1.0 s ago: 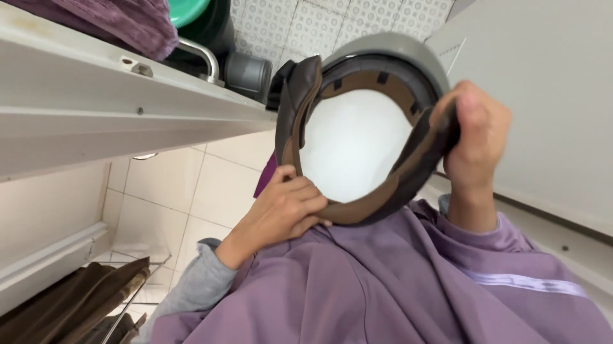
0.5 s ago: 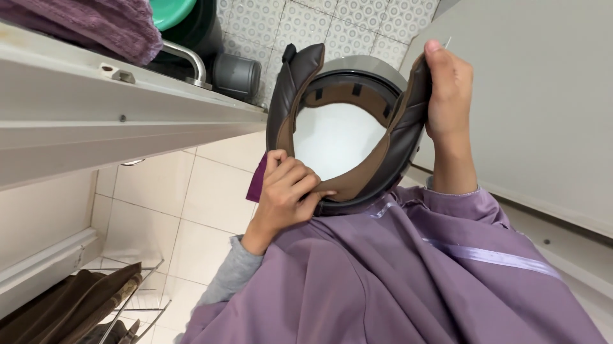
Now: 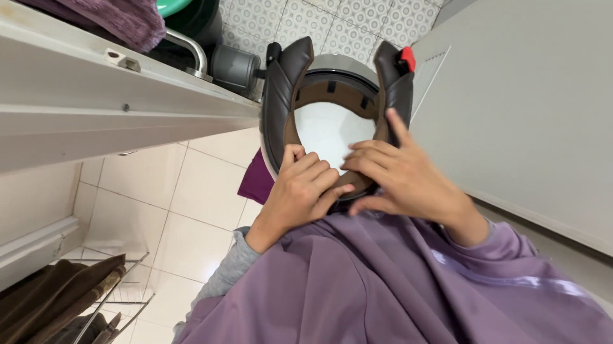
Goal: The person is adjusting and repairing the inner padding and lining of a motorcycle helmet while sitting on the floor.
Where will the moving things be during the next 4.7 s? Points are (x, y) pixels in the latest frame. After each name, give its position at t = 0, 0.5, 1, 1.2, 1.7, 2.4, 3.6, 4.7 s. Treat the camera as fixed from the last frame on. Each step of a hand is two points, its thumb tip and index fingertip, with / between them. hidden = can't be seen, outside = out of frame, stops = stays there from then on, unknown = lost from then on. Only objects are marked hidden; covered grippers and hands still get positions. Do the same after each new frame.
cream motorcycle helmet with brown padding: (335, 126) (342, 126) (339, 136) (335, 137) (335, 128) (343, 129) (346, 123) (350, 128)
left hand: (352, 190)/(329, 186) (335, 202)/(330, 180) (348, 217)/(331, 196) (347, 221)/(331, 200) (252, 152)/(240, 143) (329, 188)/(306, 175) (317, 186)/(300, 188) (319, 198)/(303, 204)
right hand: (352, 202)/(353, 161) (351, 185)/(369, 181) (352, 188)/(365, 202) (354, 191)/(367, 204) (355, 184)/(365, 188) (371, 160)/(378, 169) (340, 180)/(353, 170) (333, 209)/(346, 184)

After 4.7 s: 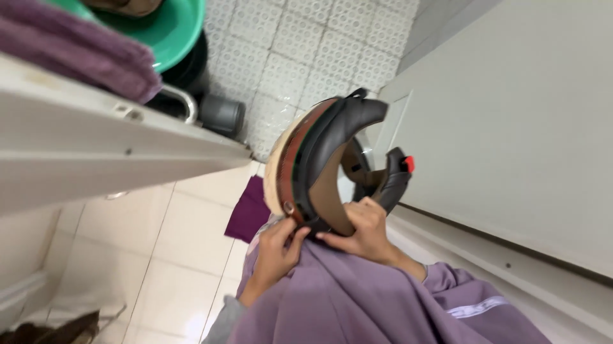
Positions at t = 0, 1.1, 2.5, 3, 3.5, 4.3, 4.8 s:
cream motorcycle helmet with brown padding: (330, 164) (306, 226) (304, 228) (302, 228) (308, 219) (329, 209) (341, 194)
left hand: (306, 229)/(290, 236) (303, 161)/(315, 150) (338, 190)/(330, 155) (333, 193)/(325, 155) (309, 207)/(314, 157) (272, 235)/(287, 165) (346, 271)/(347, 256)
right hand: (319, 239)/(329, 215) (385, 230)/(369, 199) (361, 268)/(375, 258) (373, 257)/(392, 247) (392, 223)/(395, 195) (372, 218)/(367, 223) (352, 226)/(358, 223)

